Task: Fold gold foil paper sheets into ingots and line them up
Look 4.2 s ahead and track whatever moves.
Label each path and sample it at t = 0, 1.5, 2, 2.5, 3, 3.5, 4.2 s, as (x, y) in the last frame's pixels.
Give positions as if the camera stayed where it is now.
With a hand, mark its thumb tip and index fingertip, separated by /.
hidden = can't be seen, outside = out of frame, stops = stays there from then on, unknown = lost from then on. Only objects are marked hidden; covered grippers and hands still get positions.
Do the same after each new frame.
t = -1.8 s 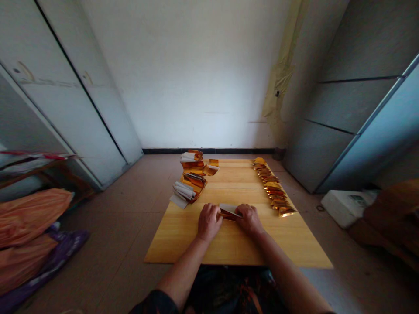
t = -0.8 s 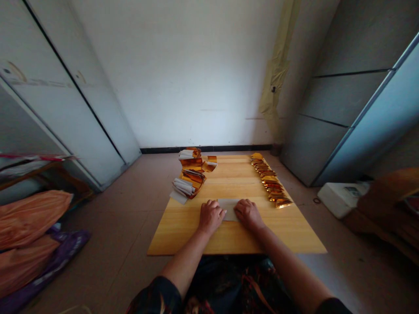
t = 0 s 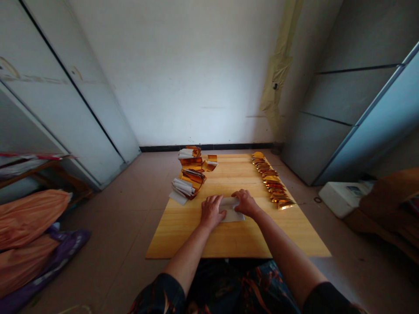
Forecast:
left hand: (224, 212)/(223, 196) (227, 214)/(228, 215) (232, 222)/(233, 218) (233, 222)/(232, 217) (231, 219)/(233, 217) (230, 222)/(234, 218) (230, 225)/(236, 220)
right hand: (237, 207)/(232, 198) (241, 214)/(239, 219) (240, 220)/(237, 217) (238, 217)/(237, 217) (241, 216)/(239, 218) stops

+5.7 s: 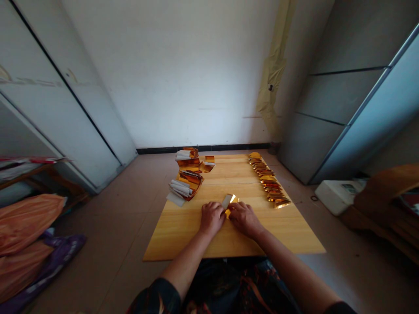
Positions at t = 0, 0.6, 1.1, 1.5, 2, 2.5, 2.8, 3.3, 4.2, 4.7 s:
right hand: (231, 217)/(230, 219) (229, 217)/(228, 217) (231, 221)/(228, 217) (230, 217)/(228, 217) (230, 216)/(228, 215) (230, 215)/(229, 215) (230, 213)/(229, 215) (230, 207)/(230, 211) (232, 210)/(231, 212) (231, 211)/(230, 210)

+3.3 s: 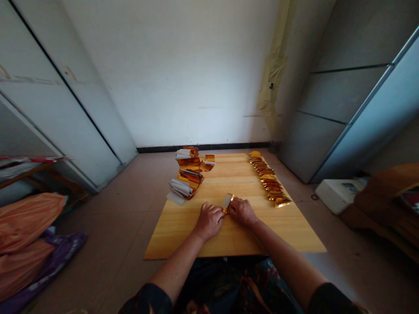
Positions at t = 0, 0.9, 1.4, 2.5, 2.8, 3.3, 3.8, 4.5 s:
left hand: (222, 218)/(226, 217) (223, 219)/(228, 216) (224, 218)/(225, 218) (223, 209)/(224, 213) (224, 211)/(225, 214) (226, 213)/(226, 213) (228, 218)/(229, 216) (227, 213)/(230, 212)
right hand: (231, 206)/(231, 210) (233, 209)/(232, 211) (232, 210)/(231, 209) (235, 215)/(233, 217) (235, 216)/(232, 218) (235, 215)/(233, 218) (236, 215)/(236, 218) (239, 211)/(236, 212)

